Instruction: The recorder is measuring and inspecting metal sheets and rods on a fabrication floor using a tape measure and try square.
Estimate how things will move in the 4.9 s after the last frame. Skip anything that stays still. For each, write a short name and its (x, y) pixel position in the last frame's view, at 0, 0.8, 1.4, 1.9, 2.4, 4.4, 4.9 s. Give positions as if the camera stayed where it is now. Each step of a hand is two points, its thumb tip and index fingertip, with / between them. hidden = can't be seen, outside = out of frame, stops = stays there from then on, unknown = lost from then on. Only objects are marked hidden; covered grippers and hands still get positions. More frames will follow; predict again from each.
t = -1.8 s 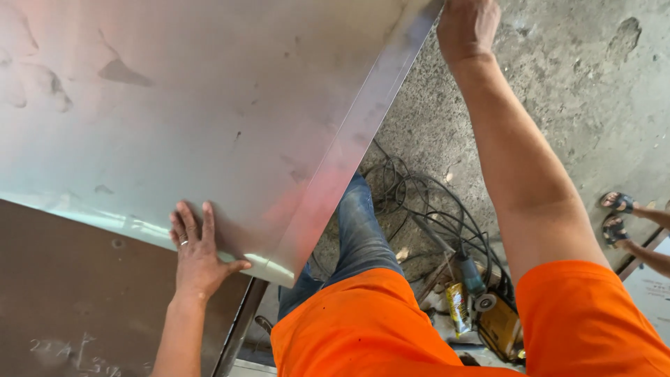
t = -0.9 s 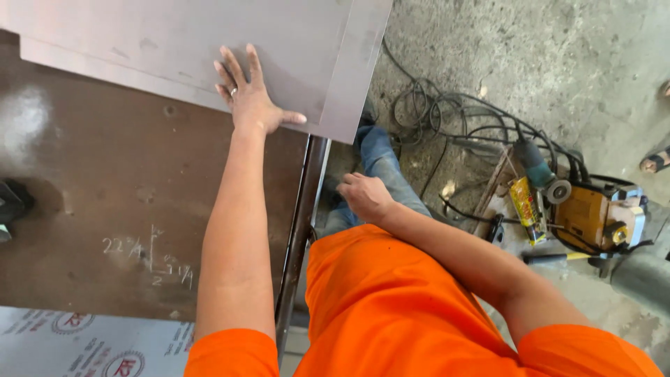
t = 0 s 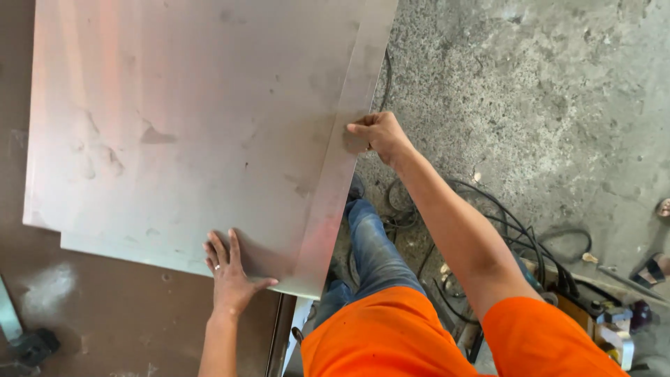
stainless steel sheet with dark smudges: (199, 105) (194, 89) (195, 96) (194, 127) (185, 191) (207, 185) (200, 229)
plain stainless steel sheet: (194, 257) (197, 238) (189, 238) (187, 254) (182, 259) (198, 259) (185, 264)
small piece of sandpaper: (356, 139) hidden hidden (371, 43) (353, 187) hidden (344, 264)
left hand: (276, 282)/(227, 230) (292, 262)/(238, 215) (293, 260)/(239, 216) (296, 266)/(239, 220) stops
right hand: (348, 124)/(348, 125) outside unknown

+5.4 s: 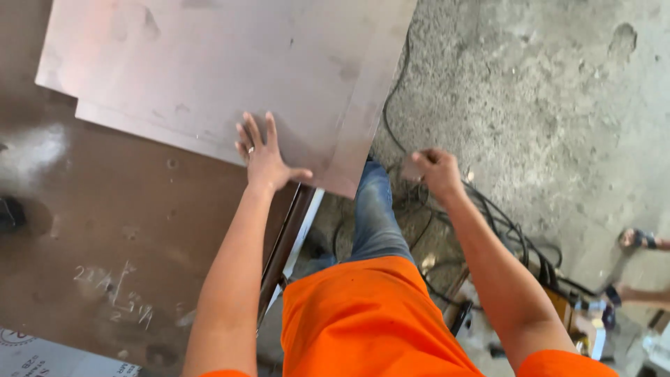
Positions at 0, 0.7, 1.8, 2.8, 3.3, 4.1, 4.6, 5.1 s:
stainless steel sheet with dark smudges: (225, 52) (258, 46) outside (277, 10) (291, 27) (289, 29) (274, 38) (267, 44)
plain stainless steel sheet: (209, 145) (197, 148) (381, 59) outside outside outside hidden hidden
small piece of sandpaper: (412, 168) outside outside (442, 15) (453, 22) (446, 21) (429, 12) (418, 14)
left hand: (310, 176)/(264, 112) (285, 160)/(269, 173) (276, 127)/(289, 143) (321, 172)/(330, 187) (337, 178)/(344, 195) (328, 177)/(342, 196) (310, 171)/(325, 193) (301, 173)/(320, 196)
right hand: (413, 155)/(413, 156) outside outside outside/(430, 1) (450, 6)/(443, 13) (442, 4)/(437, 10) outside/(420, 5) outside/(411, 8)

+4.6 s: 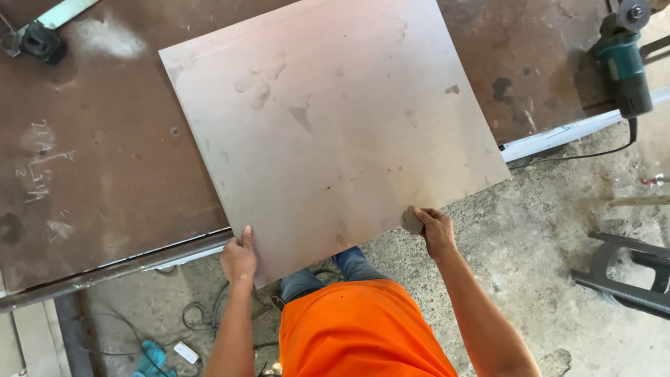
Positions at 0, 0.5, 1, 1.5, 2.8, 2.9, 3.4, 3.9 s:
stainless steel sheet with dark smudges: (335, 126) (328, 124) (331, 121) (347, 122) (410, 65) stops
small piece of sandpaper: (412, 220) (406, 214) (428, 209) (437, 185) (379, 117) (379, 117) hidden hidden
left hand: (249, 227)/(244, 248) (243, 221)/(239, 246) (246, 228)/(236, 250) (245, 226)/(245, 244) outside/(269, 376) outside outside outside
right hand: (419, 210)/(415, 210) (411, 203)/(408, 205) (440, 201)/(435, 199) (452, 179)/(447, 176) (378, 139)/(377, 145) (341, 163)/(346, 162) (234, 224)/(250, 201) (90, 241)/(90, 201)

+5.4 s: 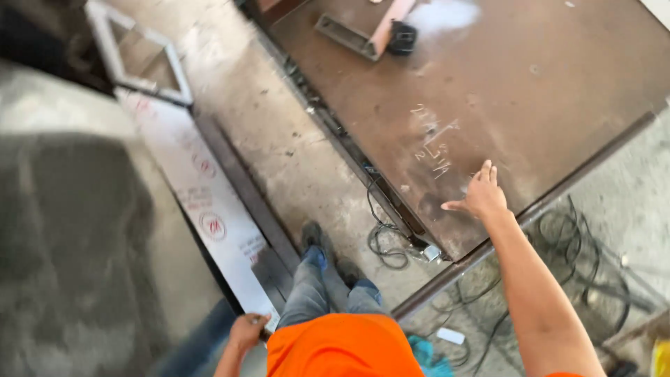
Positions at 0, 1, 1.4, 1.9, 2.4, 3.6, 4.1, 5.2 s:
black tape measure with yellow blade: (401, 39) (401, 39) (402, 35) (387, 57) (385, 73) (446, 133) (425, 132) (416, 105)
left hand: (271, 312)/(265, 316) (291, 95)/(283, 97) (344, 37)/(341, 35) (386, 24)/(386, 30) (387, 44)/(387, 54) outside (404, 57)/(404, 66) (403, 58)/(403, 68)
right hand: (444, 208)/(484, 168) (409, 78)/(440, 66) (382, 47)/(396, 15) (395, 35)/(397, 37) (401, 45)/(395, 56) (434, 122)/(436, 133) (420, 115)/(424, 122) (410, 75)/(416, 100)

